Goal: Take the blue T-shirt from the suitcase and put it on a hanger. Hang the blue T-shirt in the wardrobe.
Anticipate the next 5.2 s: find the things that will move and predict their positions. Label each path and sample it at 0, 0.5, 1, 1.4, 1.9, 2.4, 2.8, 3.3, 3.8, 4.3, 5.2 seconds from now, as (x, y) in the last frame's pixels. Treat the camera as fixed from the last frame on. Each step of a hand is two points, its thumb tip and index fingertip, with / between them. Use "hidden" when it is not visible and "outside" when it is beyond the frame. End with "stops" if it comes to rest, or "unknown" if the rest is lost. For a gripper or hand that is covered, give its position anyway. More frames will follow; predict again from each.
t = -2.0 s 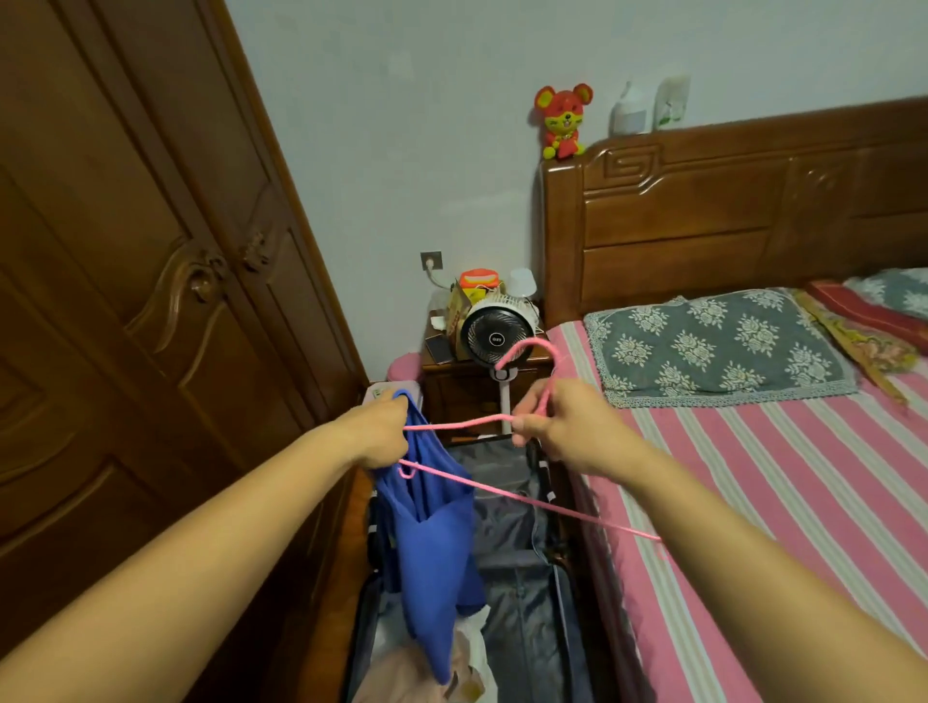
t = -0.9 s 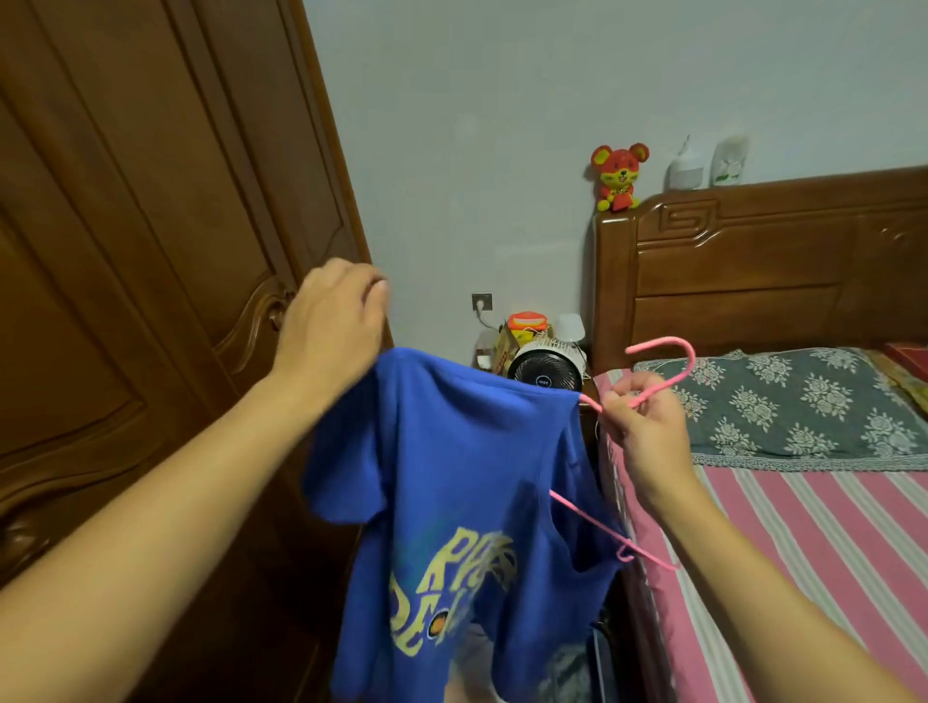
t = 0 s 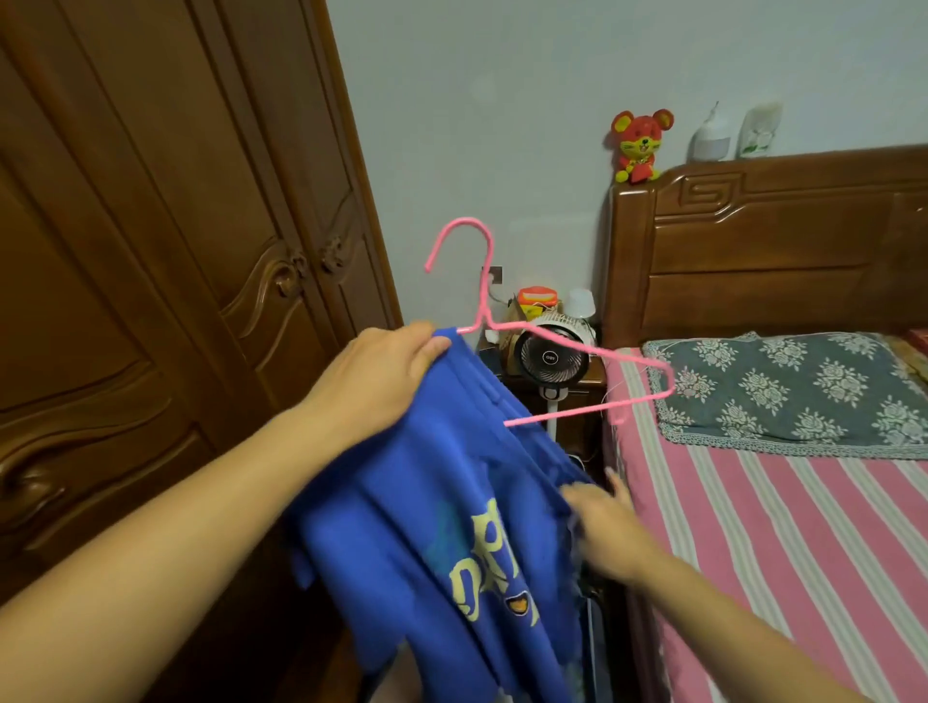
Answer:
royal blue printed T-shirt: (450, 536) (461, 530) (465, 531) (461, 520) (446, 537) (388, 551) (326, 613) (351, 583) (347, 588) outside outside
bright pink hanger: (486, 333) (432, 366) (479, 354) (418, 328) (438, 362) (341, 372) (294, 416) (293, 399) (183, 395) outside outside
left hand: (447, 340)/(434, 353) (383, 365)/(395, 358) (365, 394)/(363, 391) (354, 367)/(346, 376) (361, 386)/(371, 385) (241, 476)/(223, 457) (176, 546)/(184, 547) (178, 466)/(188, 445) (81, 461)/(79, 488) outside unknown
right hand: (580, 531)/(559, 513) (525, 393)/(543, 409) (518, 360)/(519, 372) (586, 406)/(591, 358) (499, 390)/(512, 390) (420, 374)/(428, 362) (389, 410)/(401, 406) (374, 397)/(399, 390) (363, 397)/(326, 366) (142, 548)/outside outside

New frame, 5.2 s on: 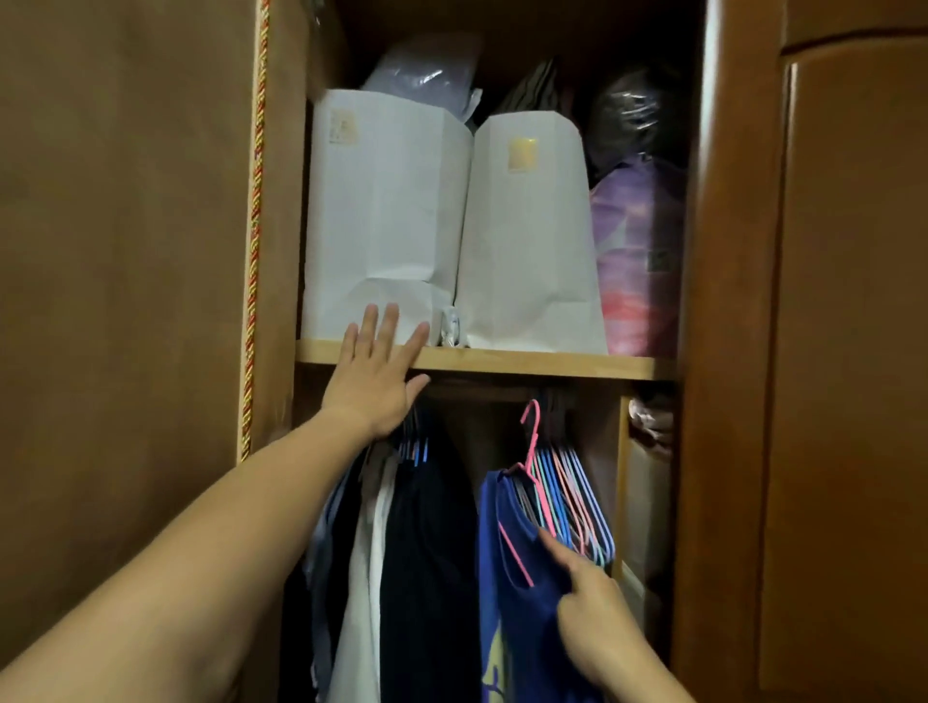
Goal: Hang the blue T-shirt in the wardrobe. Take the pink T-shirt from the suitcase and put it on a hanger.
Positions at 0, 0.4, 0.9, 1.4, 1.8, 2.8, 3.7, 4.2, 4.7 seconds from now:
royal blue printed T-shirt: (525, 623) (512, 568) (478, 629) (455, 600) (455, 600) (455, 600) (455, 600) hidden hidden
bright pink hanger: (528, 467) (508, 442) (446, 458) (430, 456) (430, 456) (430, 456) hidden hidden hidden
left hand: (426, 373)/(418, 318) (435, 379)/(420, 321) (437, 384)/(420, 324) (441, 384)/(416, 321) (441, 387)/(415, 321) (539, 649)/(530, 579) unknown
right hand: (570, 600)/(534, 526) (512, 486)/(500, 451) (442, 535)/(445, 488) (534, 548)/(530, 522) (558, 520)/(550, 488) outside unknown

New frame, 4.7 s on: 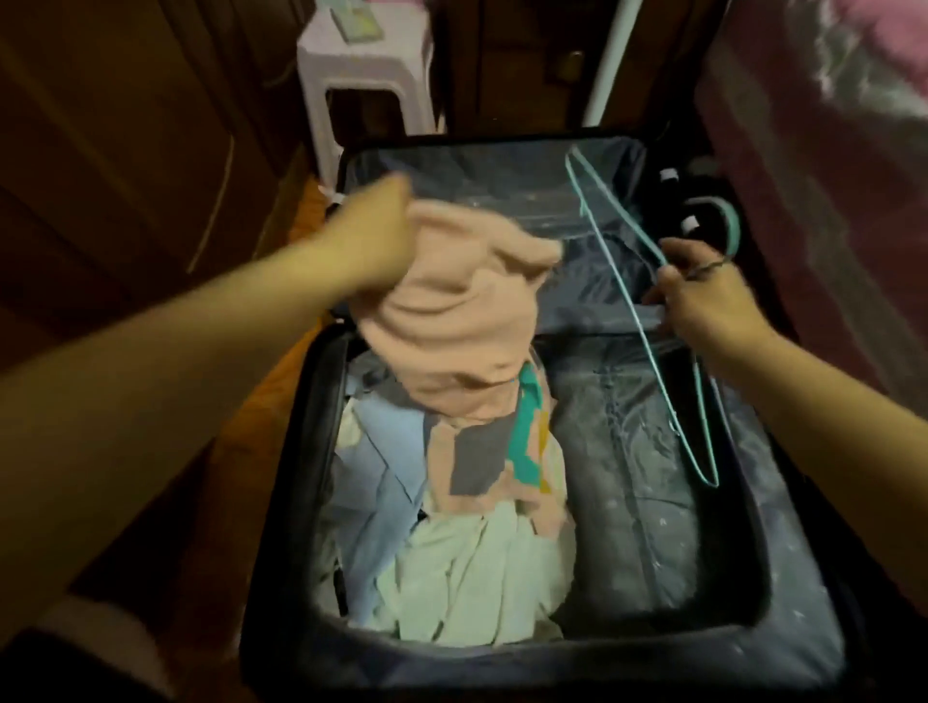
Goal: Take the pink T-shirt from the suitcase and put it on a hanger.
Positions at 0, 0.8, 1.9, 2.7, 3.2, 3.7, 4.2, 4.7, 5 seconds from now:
turquoise hanger: (655, 290) (556, 346) (481, 199) (793, 48) (559, 272) (554, 307) (556, 257) (550, 272) (610, 259)
pink printed T-shirt: (464, 341) (437, 432) (477, 398) (579, 292) (489, 403) (508, 433) (485, 406) (462, 388) (464, 360)
left hand: (403, 220)/(397, 212) (405, 402)/(387, 416) (458, 295)/(469, 240) (400, 130)/(435, 101) (367, 358)/(376, 284) (453, 376)/(518, 281) (401, 256)/(414, 235) (410, 231)/(432, 193) (297, 243)/(317, 230)
right hand: (663, 270)/(655, 246) (548, 331)/(535, 323) (483, 266)/(474, 193) (711, 101)/(666, 65) (559, 249)/(571, 291) (527, 282)/(545, 293) (547, 223)/(554, 248) (533, 243)/(537, 270) (611, 226)/(606, 250)

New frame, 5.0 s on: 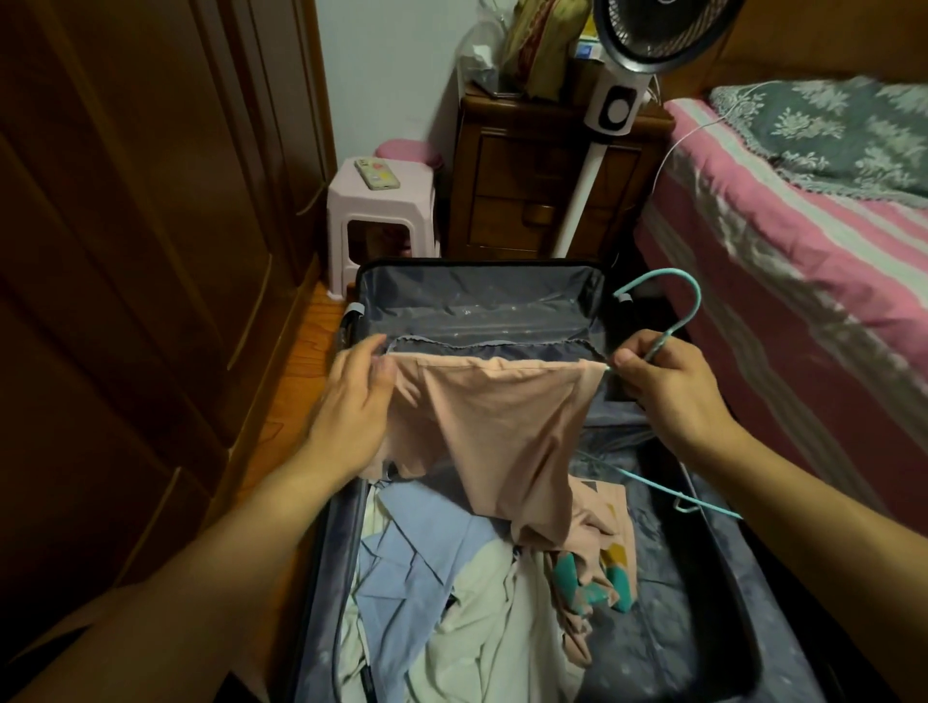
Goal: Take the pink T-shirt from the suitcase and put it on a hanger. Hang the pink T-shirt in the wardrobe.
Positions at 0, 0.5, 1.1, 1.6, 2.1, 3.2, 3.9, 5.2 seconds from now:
turquoise hanger: (621, 377) (609, 385) (470, 329) (407, 314) (435, 371) outside hidden hidden
pink printed T-shirt: (508, 449) (482, 476) (476, 485) (460, 466) (500, 447) (537, 290) outside hidden
left hand: (387, 358)/(392, 346) (380, 347)/(390, 345) (423, 379)/(423, 404) (358, 363)/(370, 377) (369, 381)/(374, 373) unknown
right hand: (618, 354)/(619, 372) (593, 362)/(601, 383) (515, 433)/(511, 433) (572, 483)/(562, 469) (663, 391)/(644, 381) outside unknown

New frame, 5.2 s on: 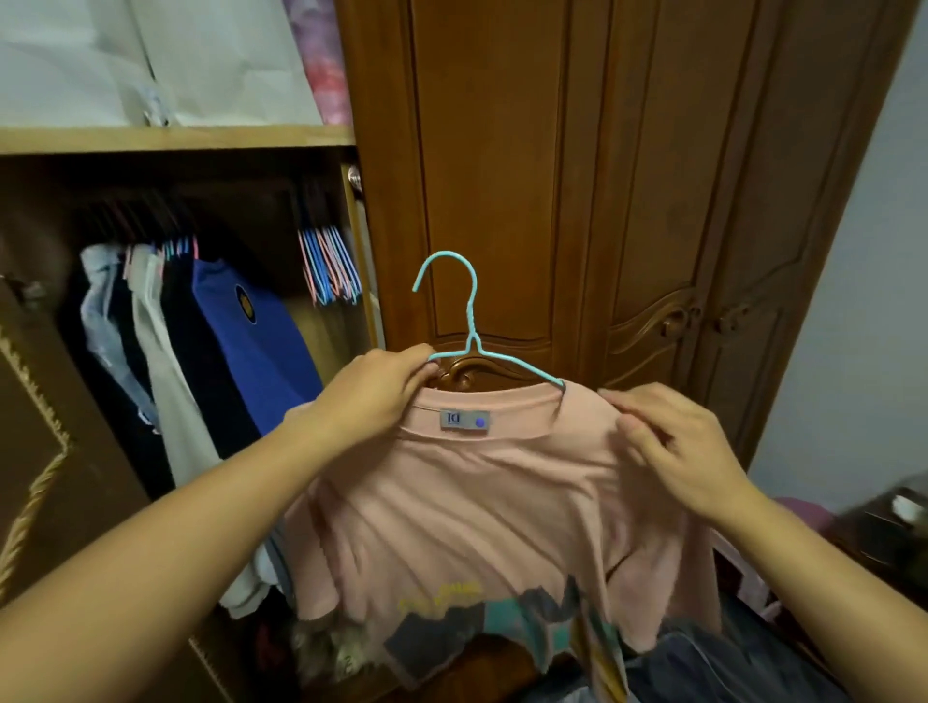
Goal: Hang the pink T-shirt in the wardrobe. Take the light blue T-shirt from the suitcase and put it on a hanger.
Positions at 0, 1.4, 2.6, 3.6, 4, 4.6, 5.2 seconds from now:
turquoise hanger: (474, 352) (245, 196) hidden hidden hidden hidden hidden
pink printed T-shirt: (493, 529) (335, 358) (292, 401) (292, 401) hidden hidden hidden
pale pink hanger: hidden hidden hidden (428, 521) outside outside outside
left hand: (435, 364)/(425, 375) (170, 177)/(128, 112) (183, 187)/(125, 110) (391, 484)/(395, 453) outside/(529, 672) outside (603, 701)/(595, 690)
right hand: (623, 406)/(601, 387) (286, 243)/(277, 222) (324, 291)/(318, 278) (486, 617)/(486, 608) outside outside outside

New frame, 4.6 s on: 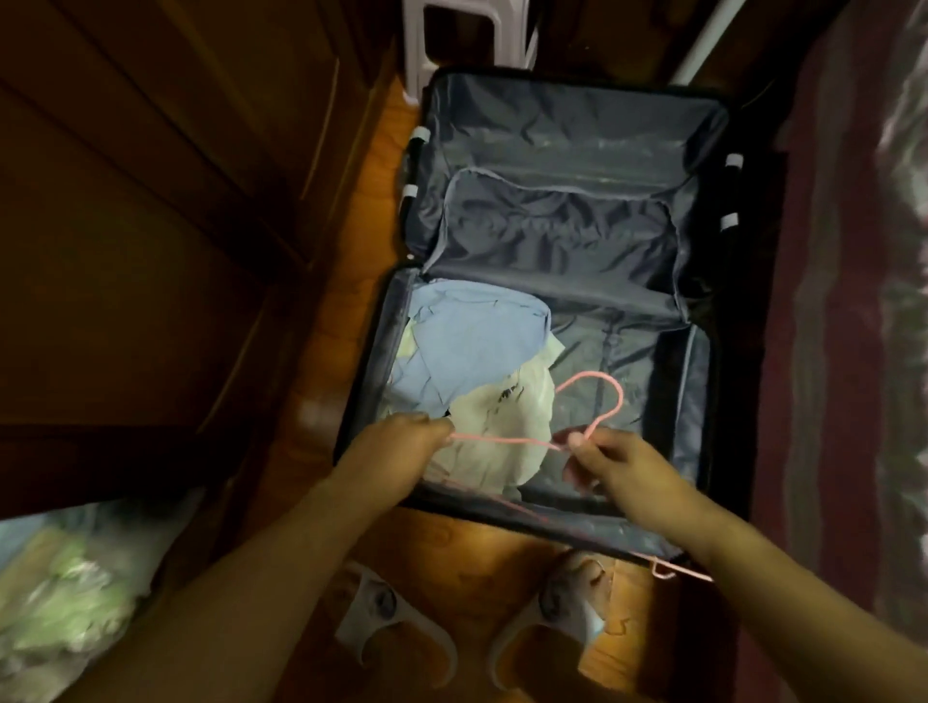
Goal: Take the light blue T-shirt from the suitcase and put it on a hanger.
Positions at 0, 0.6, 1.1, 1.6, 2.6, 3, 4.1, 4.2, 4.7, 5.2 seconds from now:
pale pink hanger: (566, 449) (600, 321) (610, 326) (624, 356) (593, 355) (598, 359) (667, 318) (653, 323) (644, 355) (585, 346)
light blue T-shirt: (467, 336) (466, 345) (462, 366) (473, 409) (445, 410) (432, 408) (486, 396) (487, 398) (490, 391) (486, 407)
left hand: (445, 443)/(441, 445) (437, 320)/(422, 315) (499, 332)/(503, 334) (506, 376)/(496, 326) (464, 413)/(470, 375) (426, 366)/(415, 343) (448, 438)/(453, 428) (470, 395)/(468, 392) (534, 424)/(539, 415) (433, 372)/(421, 375)
right hand: (559, 433)/(558, 460) (603, 294)/(594, 309) (614, 306)/(610, 315) (619, 342)/(620, 348) (585, 340)/(586, 345) (590, 346)/(585, 347) (661, 310)/(656, 308) (640, 317)/(636, 320) (639, 342)/(635, 348) (562, 352)/(568, 338)

